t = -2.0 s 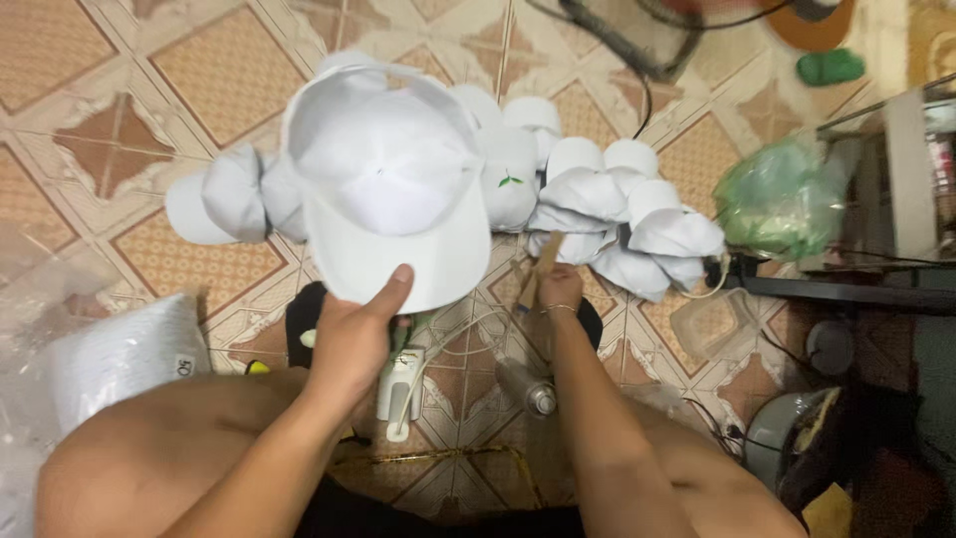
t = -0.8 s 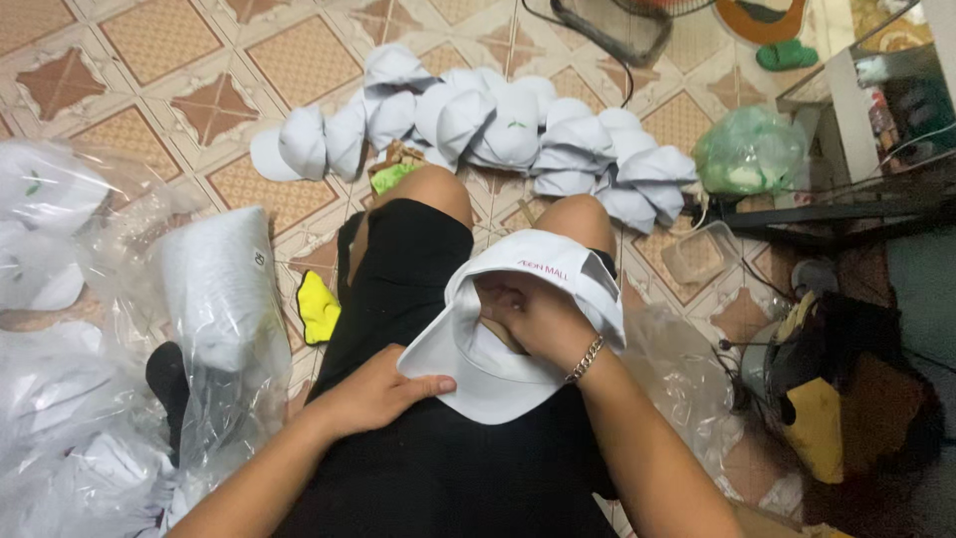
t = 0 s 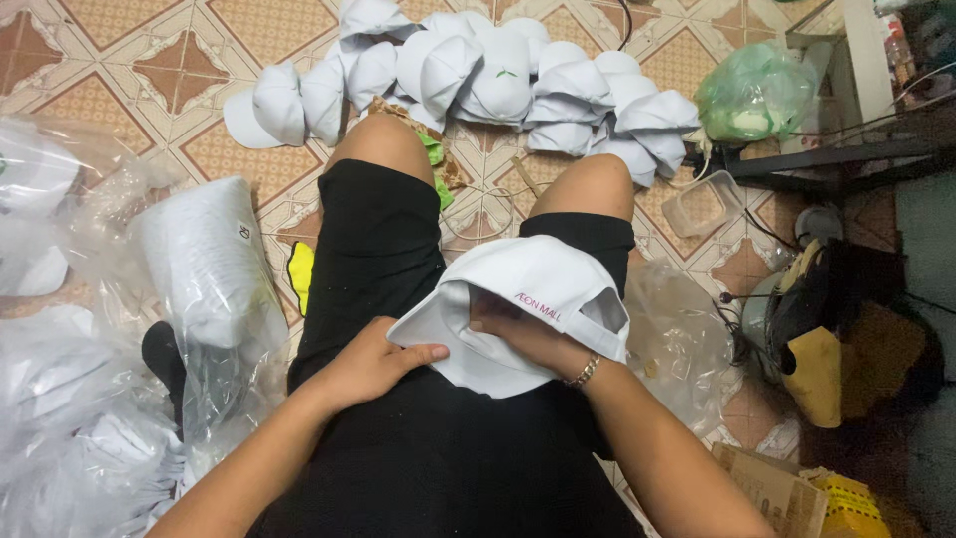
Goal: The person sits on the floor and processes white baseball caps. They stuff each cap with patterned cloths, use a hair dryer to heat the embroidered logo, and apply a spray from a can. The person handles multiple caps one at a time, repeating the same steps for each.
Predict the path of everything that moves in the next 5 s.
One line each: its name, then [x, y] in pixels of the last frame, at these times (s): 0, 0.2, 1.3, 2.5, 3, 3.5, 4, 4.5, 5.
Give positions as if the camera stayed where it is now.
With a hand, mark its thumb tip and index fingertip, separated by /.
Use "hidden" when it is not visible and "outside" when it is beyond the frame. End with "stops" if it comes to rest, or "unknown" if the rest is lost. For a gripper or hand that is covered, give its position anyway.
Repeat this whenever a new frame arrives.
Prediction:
white baseball cap with green sprout logo: [511, 315] [515, 312] [376, 230] [381, 304] [391, 298] [377, 284] [383, 386] [435, 376] [481, 387]
brown cardboard strip: hidden hidden [393, 257] [385, 311] [397, 305] hidden hidden hidden hidden
left hand: [444, 353]/[442, 353] [445, 348]/[442, 353] [382, 317]/[390, 303] [324, 337]/[352, 297] [402, 337]/[361, 344] [415, 347]/[402, 284] [317, 313]/[363, 305] [316, 276]/[398, 264] [378, 323]/[440, 307]
right hand: [475, 325]/[477, 311] [476, 322]/[480, 309] [427, 247]/[448, 229] [475, 278]/[428, 280] [468, 266]/[483, 250] [466, 333]/[489, 291] [517, 257]/[519, 196] [535, 268]/[494, 273] [603, 325]/[524, 317]

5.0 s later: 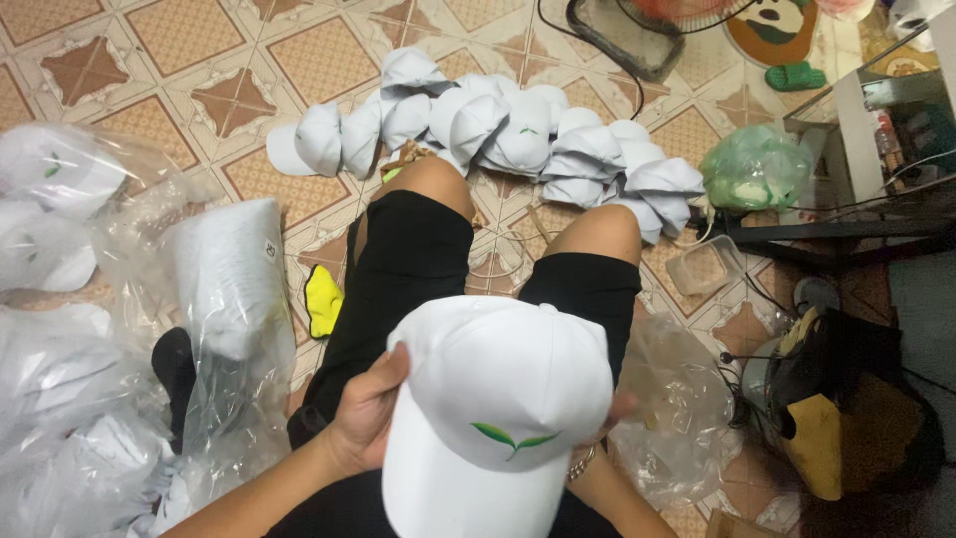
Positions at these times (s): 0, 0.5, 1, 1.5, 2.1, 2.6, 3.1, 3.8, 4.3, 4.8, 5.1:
white baseball cap with green sprout logo: [493, 411] [499, 364] [505, 369] [609, 119] [540, 80] [424, 136] stops
long clear plastic bag with white stack: [229, 306] [229, 306] [229, 306] [229, 306] [229, 306] [229, 306] [229, 306] [229, 306] [207, 323] [194, 315] [143, 322]
left hand: [401, 343]/[457, 333] [405, 305]/[474, 304] [469, 288]/[506, 296] [372, 97]/[387, 94] [422, 119]/[428, 122] [429, 125]/[434, 128] [424, 122]/[405, 101] [183, 248]/[175, 246] [255, 420]/[196, 452] [217, 461]/[194, 493] [197, 396]/[195, 414]
right hand: [608, 360]/[535, 348] [609, 315]/[523, 292] [597, 311]/[549, 318] [680, 194]/[657, 179] [591, 141]/[577, 129] [565, 180]/[553, 179] [753, 259]/[759, 253] [785, 310]/[790, 298] unknown

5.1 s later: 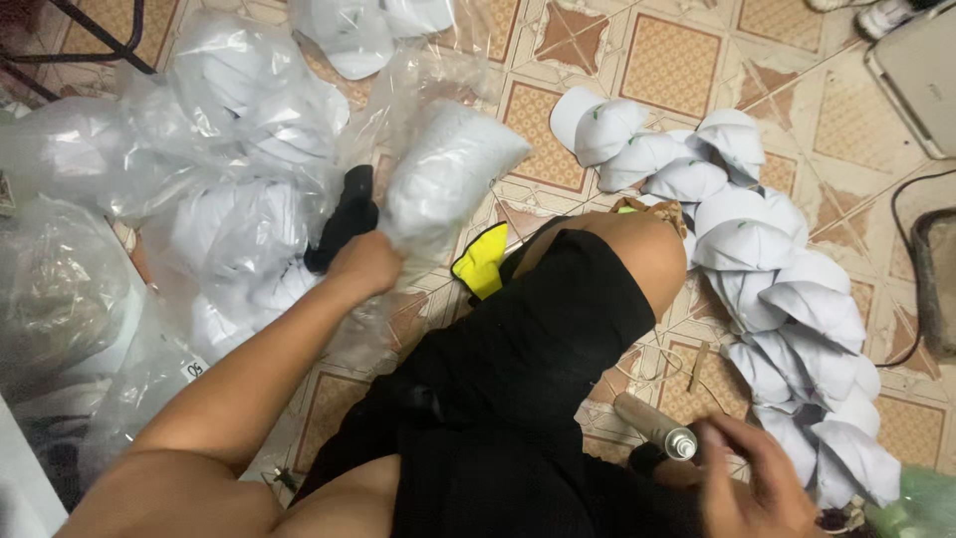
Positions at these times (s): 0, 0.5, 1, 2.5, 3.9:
long clear plastic bag with white stack: [433, 187] [599, 150] [599, 150] [599, 150] hidden
white handheld steamer: [596, 338] [596, 338] [580, 327] [646, 324] hidden
small white water tank: hidden hidden [552, 304] [657, 227] outside
left hand: [402, 254]/[388, 261] [389, 217]/[380, 211] [560, 214]/[562, 197] [725, 224]/[700, 217] outside
right hand: [707, 437]/[718, 420] [784, 409]/[808, 403] [549, 342]/[553, 332] [614, 351]/[638, 343] outside

